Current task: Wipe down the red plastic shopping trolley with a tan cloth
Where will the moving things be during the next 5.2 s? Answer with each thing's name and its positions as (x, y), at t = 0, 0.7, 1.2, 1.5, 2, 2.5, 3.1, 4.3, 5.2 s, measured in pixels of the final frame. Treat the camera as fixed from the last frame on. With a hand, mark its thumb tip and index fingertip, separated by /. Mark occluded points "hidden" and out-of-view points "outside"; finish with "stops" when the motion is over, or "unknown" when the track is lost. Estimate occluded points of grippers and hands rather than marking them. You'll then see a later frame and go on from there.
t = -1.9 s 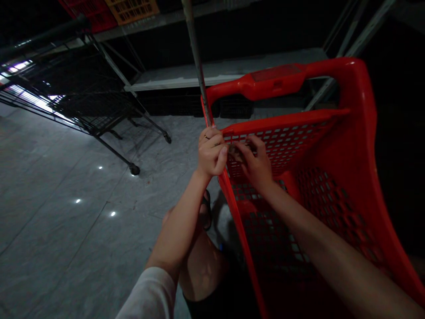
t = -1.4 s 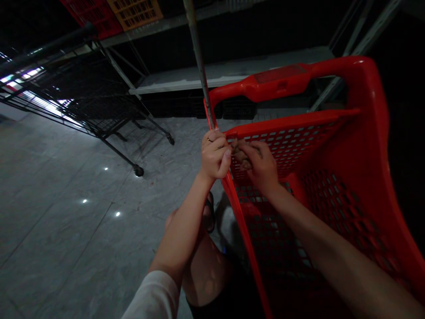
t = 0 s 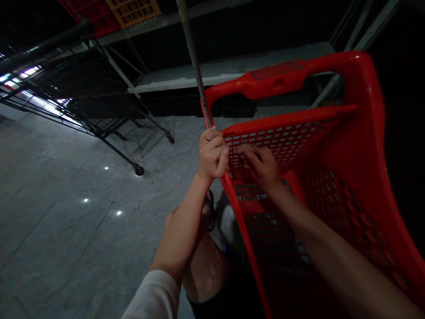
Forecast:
red plastic shopping trolley: (303, 190) (303, 192) (292, 188) (290, 186) (293, 184) (292, 190) (288, 189) (284, 191) (281, 189)
tan cloth: (243, 154) (235, 153) (235, 157) (230, 166) (248, 140) (237, 167) (241, 177) (279, 131) (290, 115)
left hand: (227, 151)/(227, 158) (228, 150)/(228, 158) (219, 149)/(220, 159) (219, 148)/(220, 159) (220, 148)/(219, 157) (221, 148)/(218, 159) (218, 150)/(218, 160) stops
right hand: (246, 158)/(240, 151) (235, 157)/(229, 148) (244, 164)/(235, 150) (237, 170)/(228, 165) (249, 144)/(246, 133) (244, 171)/(237, 169) (246, 181)/(240, 181) (285, 133)/(281, 124) (288, 119)/(286, 108)

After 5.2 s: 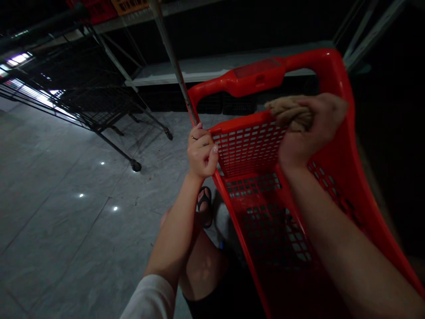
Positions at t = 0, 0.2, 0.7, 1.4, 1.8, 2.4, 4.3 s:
red plastic shopping trolley: (279, 188) (278, 190) (275, 186) (273, 189) (275, 187) (274, 183) (278, 167)
tan cloth: (291, 113) (268, 147) (282, 135) (289, 118) (294, 107) (281, 126) (249, 190)
left hand: (216, 145)/(215, 157) (217, 146)/(215, 158) (216, 146)/(214, 158) (215, 145)/(213, 157) (215, 146)/(213, 159) (216, 146)/(211, 159) (249, 194)/(243, 200)
right hand: (289, 117)/(287, 106) (264, 158)/(259, 154) (287, 135)/(283, 127) unknown

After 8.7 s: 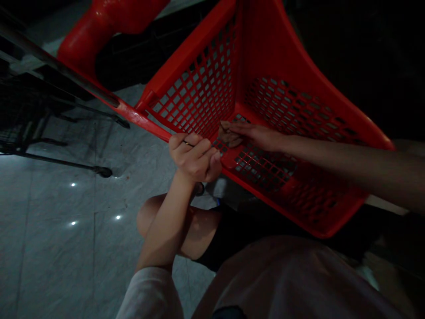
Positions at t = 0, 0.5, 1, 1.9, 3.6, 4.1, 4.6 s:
red plastic shopping trolley: (246, 113) (248, 115) (246, 128) (267, 144) (238, 145) (239, 141) (237, 147)
tan cloth: hidden hidden (275, 171) hidden hidden (289, 182) hidden
left hand: (216, 152)/(212, 161) (212, 156)/(207, 164) (215, 149)/(200, 159) unknown

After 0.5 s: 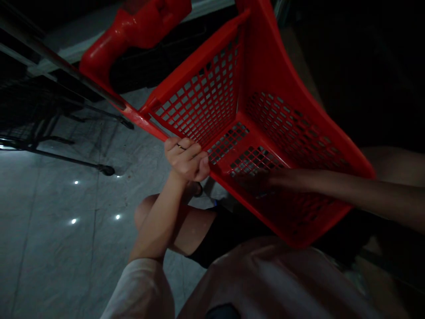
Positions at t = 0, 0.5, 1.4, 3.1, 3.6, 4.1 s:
red plastic shopping trolley: (239, 120) (240, 132) (255, 146) (231, 147) (233, 143) (231, 149)
tan cloth: hidden (268, 173) hidden hidden (283, 186) hidden

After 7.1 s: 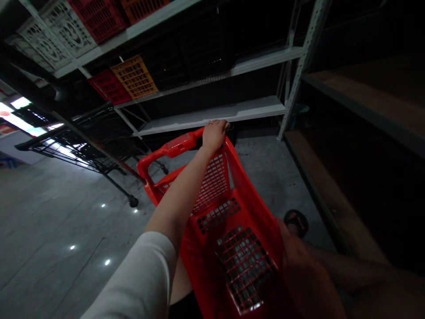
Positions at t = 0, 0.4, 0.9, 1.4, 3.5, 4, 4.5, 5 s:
red plastic shopping trolley: hidden (212, 214) (215, 207) (216, 205) (221, 192) (220, 190) (219, 187) (225, 173)
tan cloth: (226, 127) (242, 179) (230, 164) (269, 191) hidden (282, 222) (259, 251) (231, 191)
left hand: (226, 126)/(227, 128) (270, 194)/(267, 193) (259, 171)/(257, 174) (278, 196)/(270, 194) (295, 276)/(310, 281) (293, 258)/(309, 263) (257, 250)/(262, 243) (228, 191)/(228, 190)

